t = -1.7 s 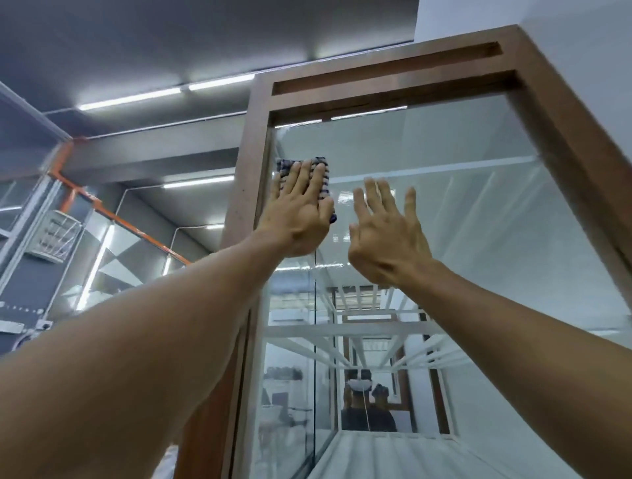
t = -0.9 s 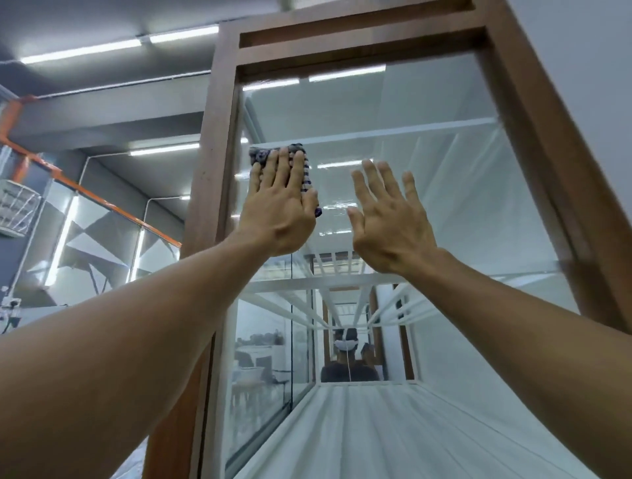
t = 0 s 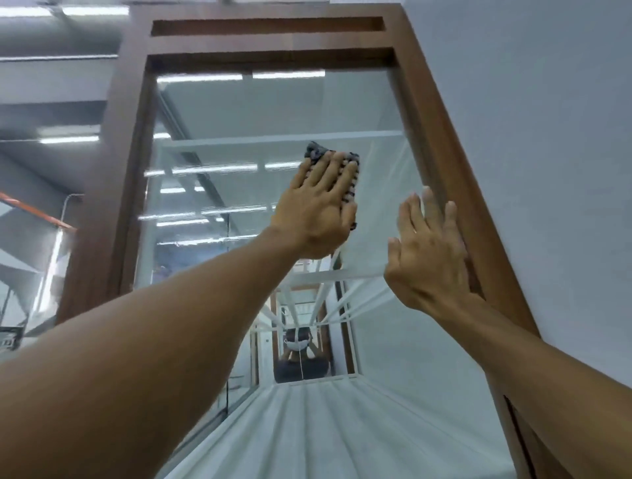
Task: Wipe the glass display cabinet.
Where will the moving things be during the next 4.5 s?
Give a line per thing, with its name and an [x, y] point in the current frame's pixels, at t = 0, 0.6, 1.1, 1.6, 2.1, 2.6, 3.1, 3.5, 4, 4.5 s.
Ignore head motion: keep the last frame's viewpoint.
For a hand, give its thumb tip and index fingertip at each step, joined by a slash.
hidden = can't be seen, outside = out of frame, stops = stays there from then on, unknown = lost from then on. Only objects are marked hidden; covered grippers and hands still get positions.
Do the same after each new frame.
purple striped rag: [332, 178] [158, 212] [270, 189] [409, 191] [331, 240] [155, 273] [275, 225] [397, 219] [325, 317] [144, 320]
left hand: [353, 198]/[349, 157] [189, 230]/[173, 184] [299, 206]/[288, 162] [435, 215]/[429, 171] [345, 269]/[347, 220] [194, 292]/[177, 236] [306, 249]/[293, 199] [423, 241]/[416, 197] [350, 355]/[346, 297] [183, 337]/[158, 281]
right hand: [394, 236]/[408, 197] [256, 232]/[269, 187] [317, 223]/[327, 181] [423, 285]/[443, 247] [355, 281]/[362, 237] [228, 293]/[242, 238] [321, 268]/[335, 222] [423, 286]/[432, 243] [401, 329]/[413, 279] [256, 333]/[262, 278]

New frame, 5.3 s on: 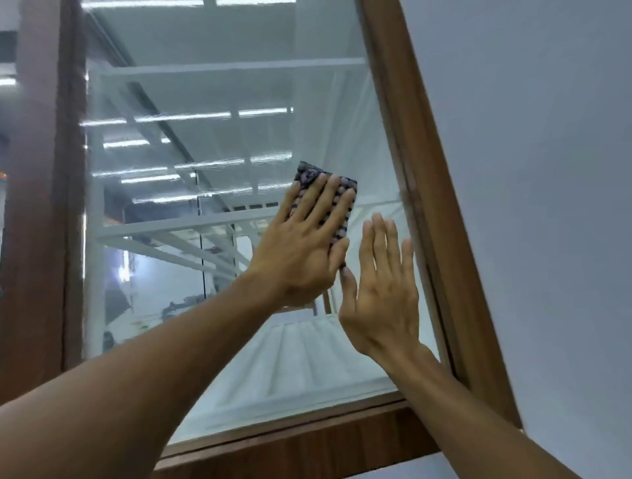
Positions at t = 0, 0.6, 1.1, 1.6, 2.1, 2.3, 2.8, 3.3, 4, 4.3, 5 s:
purple striped rag: [323, 204] [363, 214] [191, 243] [144, 284] [332, 236] [370, 238] [407, 298] [430, 345] [433, 360] stops
left hand: [345, 235]/[344, 185] [379, 246]/[387, 197] [220, 269]/[211, 215] [185, 304]/[160, 251] [362, 268]/[352, 213] [398, 269]/[389, 216] [429, 339]/[432, 282] [432, 388]/[456, 345] [437, 414]/[462, 374] [445, 414]/[464, 368] [442, 411]/[466, 370]
right hand: [349, 262]/[372, 221] [381, 284]/[404, 245] [231, 274]/[236, 226] [200, 291]/[205, 240] [371, 277]/[382, 233] [417, 308]/[438, 259] [450, 368]/[468, 314] [454, 388]/[478, 340] [454, 393]/[478, 342] stops

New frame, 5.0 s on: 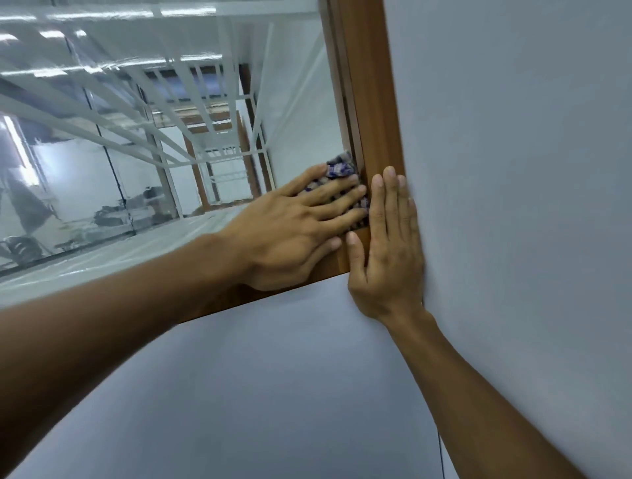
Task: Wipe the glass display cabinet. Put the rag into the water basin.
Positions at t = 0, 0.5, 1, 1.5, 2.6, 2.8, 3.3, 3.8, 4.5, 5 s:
purple striped rag: [338, 191] [279, 195] [143, 178] [101, 219] outside outside outside outside outside hidden
left hand: [341, 237]/[369, 203] [280, 243]/[307, 204] [182, 220]/[167, 152] [136, 260]/[122, 194] [17, 243]/outside [48, 265]/outside outside outside outside unknown
right hand: [356, 226]/[385, 178] [357, 227]/[386, 177] [264, 220]/[288, 161] [171, 224]/[178, 154] [39, 230]/[23, 151] [47, 232]/[15, 150] outside outside outside outside

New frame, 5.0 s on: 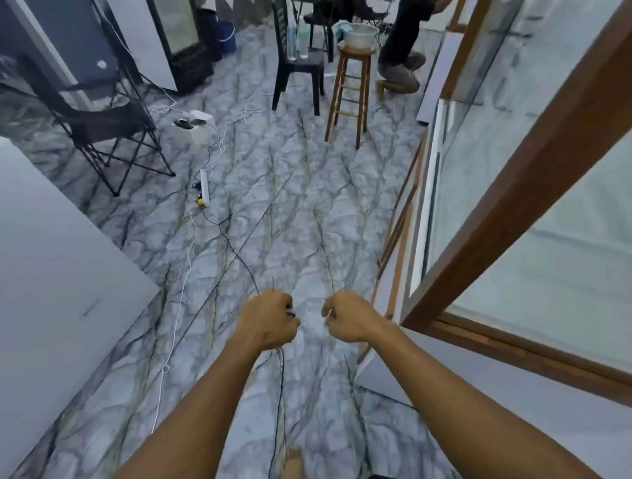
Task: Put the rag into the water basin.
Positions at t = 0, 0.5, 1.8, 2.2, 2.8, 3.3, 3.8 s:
purple striped rag: [290, 313] [276, 221] [321, 61] [331, 38] [357, 19] [361, 28] [360, 31]
left hand: [296, 315]/[285, 319] [279, 223]/[270, 225] [324, 64]/[318, 61] [334, 40]/[330, 40] [358, 20]/[358, 19] [361, 28]/[362, 30] [358, 33]/[359, 32]
right hand: [330, 321]/[323, 315] [303, 230]/[299, 229] [332, 65]/[330, 70] [341, 43]/[339, 48] [361, 22]/[357, 19] [364, 28]/[364, 28] [360, 32]/[360, 30]

